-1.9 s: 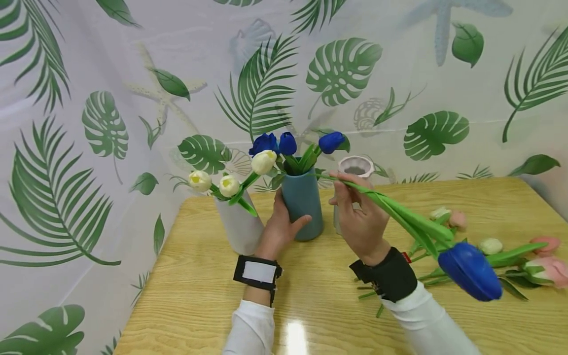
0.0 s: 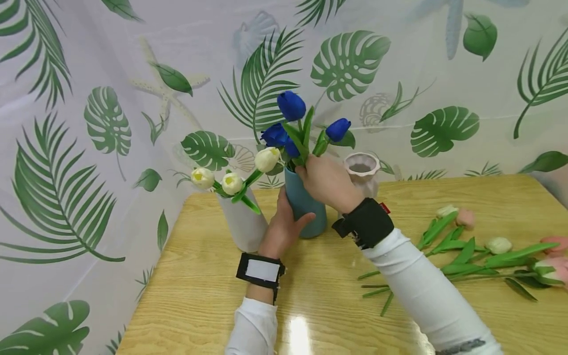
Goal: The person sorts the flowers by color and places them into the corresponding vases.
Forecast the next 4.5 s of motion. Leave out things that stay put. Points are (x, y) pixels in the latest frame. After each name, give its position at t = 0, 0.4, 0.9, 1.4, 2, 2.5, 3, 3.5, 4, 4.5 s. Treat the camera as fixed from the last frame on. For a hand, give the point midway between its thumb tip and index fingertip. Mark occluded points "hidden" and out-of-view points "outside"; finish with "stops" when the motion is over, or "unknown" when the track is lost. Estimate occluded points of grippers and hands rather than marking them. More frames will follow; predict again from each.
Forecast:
blue tulip: (300, 136) (306, 158) stops
white tulip: (432, 234) (432, 234) (432, 234) (432, 234) (432, 234) (439, 229) (441, 232) (438, 228) (413, 224) (409, 221)
left hand: (306, 195) (306, 195) (305, 196) (304, 201) (302, 208) stops
right hand: (309, 172) (316, 175) (321, 210) (344, 229) (395, 236) (406, 248) (402, 250) (403, 244) (400, 221) (388, 217)

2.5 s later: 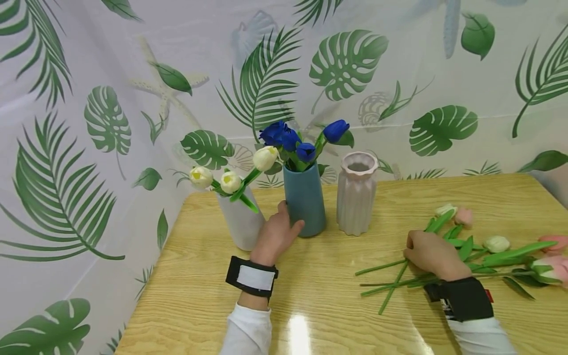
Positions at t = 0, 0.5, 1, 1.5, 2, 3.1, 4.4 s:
white tulip: (433, 227) (433, 229) (430, 224) (405, 219) (397, 216) (410, 195) (381, 245)
left hand: (301, 208) (301, 208) (301, 208) (301, 208) (301, 210) (308, 225) (248, 208)
right hand: (405, 246) (401, 249) (402, 242) (398, 219) (386, 216) (379, 210) (320, 219)

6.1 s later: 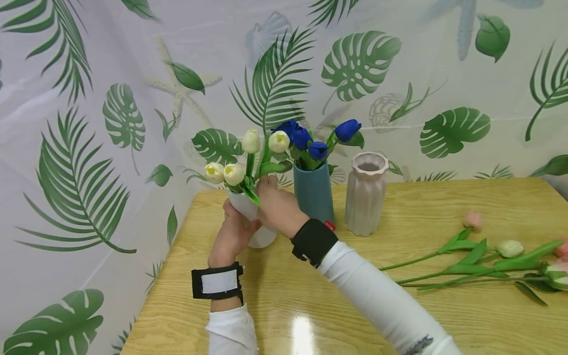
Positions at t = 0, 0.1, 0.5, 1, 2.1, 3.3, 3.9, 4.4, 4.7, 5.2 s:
pale pink tulip: (453, 245) (453, 245) (453, 245) (453, 245) (453, 247) (442, 234) (441, 240) (436, 233) (437, 233) (450, 231)
left hand: (259, 205) (258, 205) (258, 204) (259, 210) (266, 235) (270, 233) (272, 233) (273, 234) (278, 236) (321, 229)
right hand: (271, 188) (272, 193) (278, 212) (285, 237) (394, 261) (395, 220) (405, 230) (401, 223) (402, 221) (409, 217)

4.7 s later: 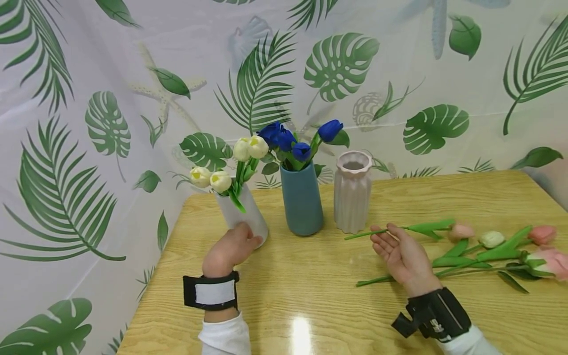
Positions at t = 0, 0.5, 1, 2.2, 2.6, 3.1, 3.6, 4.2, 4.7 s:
pale pink tulip: (421, 228) (433, 224) (475, 221) (428, 223) (400, 171) (372, 158) stops
left hand: (267, 236) (310, 228) (339, 213) (347, 202) (347, 202) (347, 202) (345, 204) stops
right hand: (388, 217) (394, 213) (415, 207) (380, 182) (367, 166) (369, 173) (370, 201) (372, 215) (389, 253)

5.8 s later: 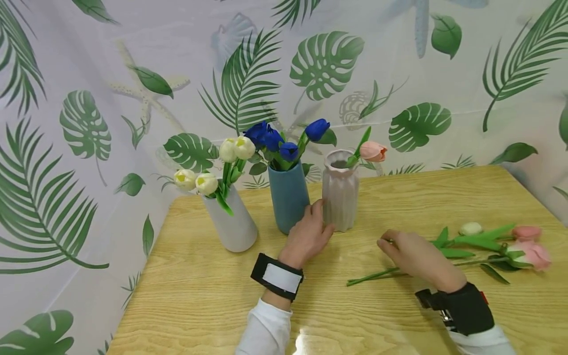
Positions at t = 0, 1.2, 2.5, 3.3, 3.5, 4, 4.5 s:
deep pink tulip: (470, 241) (485, 232) (450, 227) (463, 226) (464, 234) (452, 249) (461, 239)
right hand: (378, 237) (422, 216) (416, 214) (405, 208) (404, 209) (395, 205) (401, 193)

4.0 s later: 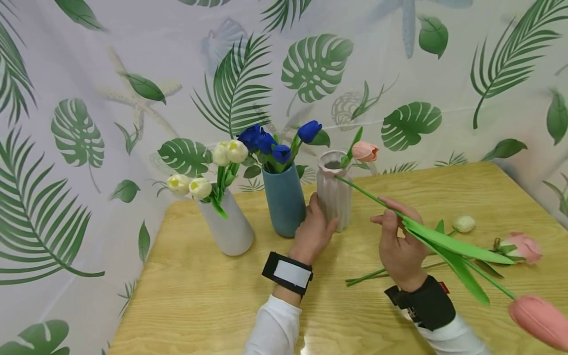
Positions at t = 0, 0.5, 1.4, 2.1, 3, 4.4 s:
deep pink tulip: (444, 246) (452, 235) (325, 155) (332, 148) stops
pink rose: (484, 255) (484, 255) (484, 255) (484, 255) (484, 255) (449, 228)
right hand: (387, 204) (392, 192) (337, 171) (349, 193) (382, 252) (376, 223)

